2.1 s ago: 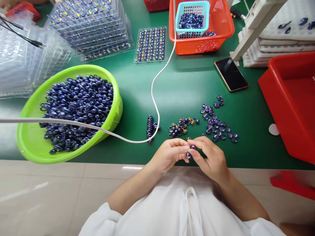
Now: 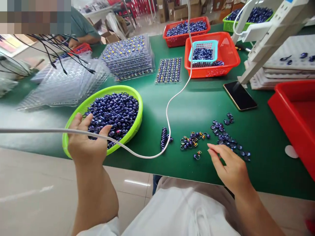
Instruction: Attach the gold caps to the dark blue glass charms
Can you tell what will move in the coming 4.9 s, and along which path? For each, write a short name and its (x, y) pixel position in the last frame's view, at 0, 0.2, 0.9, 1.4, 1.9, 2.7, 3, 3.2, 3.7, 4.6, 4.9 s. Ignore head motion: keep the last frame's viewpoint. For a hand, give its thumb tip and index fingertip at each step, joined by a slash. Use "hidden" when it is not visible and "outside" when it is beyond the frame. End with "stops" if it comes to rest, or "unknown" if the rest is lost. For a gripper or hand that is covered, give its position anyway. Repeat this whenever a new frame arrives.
dark blue charm with gold insert: (197, 155) (196, 157) (194, 150) (202, 156) (203, 164) (196, 173) (199, 172) (201, 171) (199, 167) (200, 160) (199, 160)
small dark blue cap: (171, 140) (171, 140) (171, 140) (171, 140) (171, 140) (171, 140) (174, 141) (177, 142) (184, 145) (199, 158) (198, 159)
left hand: (112, 126)/(97, 113) (135, 133)/(130, 124) (189, 155)/(191, 147) (202, 158)/(200, 155) (201, 162)/(202, 163) (201, 171)/(196, 164) (178, 149)/(180, 142) (172, 139)/(174, 137) (183, 145)/(183, 143) (201, 162)/(201, 158) (201, 163)/(202, 159)
right hand: (212, 154)/(207, 146) (201, 159)/(196, 154) (199, 152)/(195, 152) (205, 157)/(202, 156) (203, 169)/(199, 159) (201, 174)/(197, 174) (205, 171)/(204, 175) (206, 170)/(208, 175) (203, 168)/(201, 169) (204, 159)/(204, 163) (202, 159)/(203, 162)

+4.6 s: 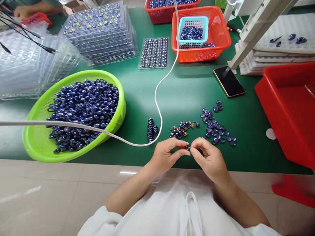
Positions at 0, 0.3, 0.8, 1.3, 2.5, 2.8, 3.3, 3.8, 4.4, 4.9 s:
dark blue charm with gold insert: (189, 149) (188, 149) (189, 150) (187, 148) (189, 150) (190, 147) (191, 151) (193, 155) (192, 152) (192, 152)
right hand: (193, 148)/(192, 152) (191, 148)/(192, 151) (191, 148)/(193, 151) (194, 146)/(191, 145) (193, 152)/(190, 151) (195, 147)/(195, 149) (199, 153)/(191, 150) (199, 156)/(193, 153) (197, 152)/(192, 148) (197, 151)/(193, 149)

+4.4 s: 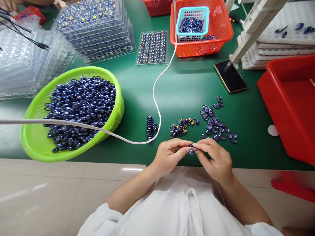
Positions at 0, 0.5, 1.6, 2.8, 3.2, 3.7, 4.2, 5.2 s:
right hand: (197, 150)/(192, 146) (196, 148)/(193, 147) (207, 145)/(203, 143) (196, 144)/(195, 143) (196, 145)/(195, 143) (197, 145)/(197, 145) (196, 149)/(196, 146) (195, 148)/(192, 144)

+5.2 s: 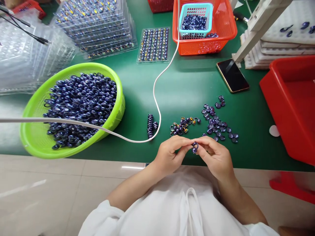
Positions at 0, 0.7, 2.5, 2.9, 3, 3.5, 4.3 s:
dark blue charm with gold insert: (195, 147) (193, 156) (157, 152) hidden hidden hidden hidden
dark blue charm with gold insert: (198, 121) (198, 121) (198, 121) (196, 125) (196, 126) (194, 131) (192, 149)
left hand: (190, 147)/(196, 144) (192, 151)/(191, 151) (164, 158)/(164, 142) (90, 119)/(58, 102) (97, 118)/(72, 101) (178, 145)/(181, 135) (195, 151)/(191, 147)
right hand: (196, 147)/(193, 143) (193, 155)/(190, 147) (179, 157)/(170, 143) (202, 126)/(194, 117) (200, 126)/(192, 118) (198, 134)/(193, 131) (196, 151)/(190, 145)

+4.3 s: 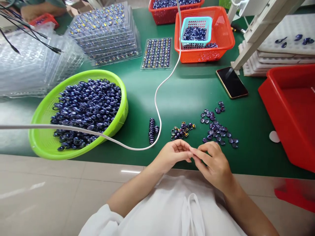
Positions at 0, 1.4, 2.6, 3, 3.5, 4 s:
dark blue charm with gold insert: (192, 153) (191, 158) (186, 159) (190, 152) (191, 151) (192, 149)
small dark blue cap: (157, 128) (157, 128) (179, 138) (189, 142) (190, 148) (191, 148)
left hand: (195, 155)/(191, 151) (189, 162)/(196, 162) (176, 139)/(177, 137) (190, 145)/(187, 140) (189, 152)/(195, 145) (191, 153)/(194, 147)
right hand: (197, 155)/(190, 149) (193, 158)/(191, 158) (190, 158)/(187, 159) (193, 154)/(192, 153) (195, 154)/(194, 155) (193, 149)/(195, 150)

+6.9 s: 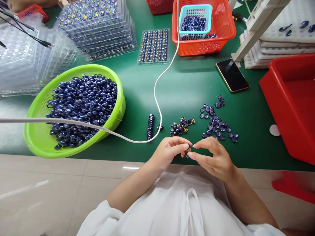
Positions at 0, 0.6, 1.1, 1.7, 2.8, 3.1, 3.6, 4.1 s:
dark blue charm with gold insert: (189, 151) (191, 148) (191, 148) (194, 150) (195, 145) (195, 149) (189, 143) (191, 146)
left hand: (190, 146)/(191, 145) (190, 147)/(195, 142) (189, 147)/(197, 142) (190, 149)/(197, 146) (193, 144)/(197, 140) (193, 148)/(197, 145) (190, 142)/(191, 139) (190, 144)/(191, 139)
right hand: (198, 155)/(190, 156) (198, 149)/(192, 145) (197, 147)/(192, 144) (196, 147)/(193, 148) (197, 146)/(195, 144) (198, 144)/(199, 142) (199, 149)/(196, 145) (196, 148)/(195, 145)

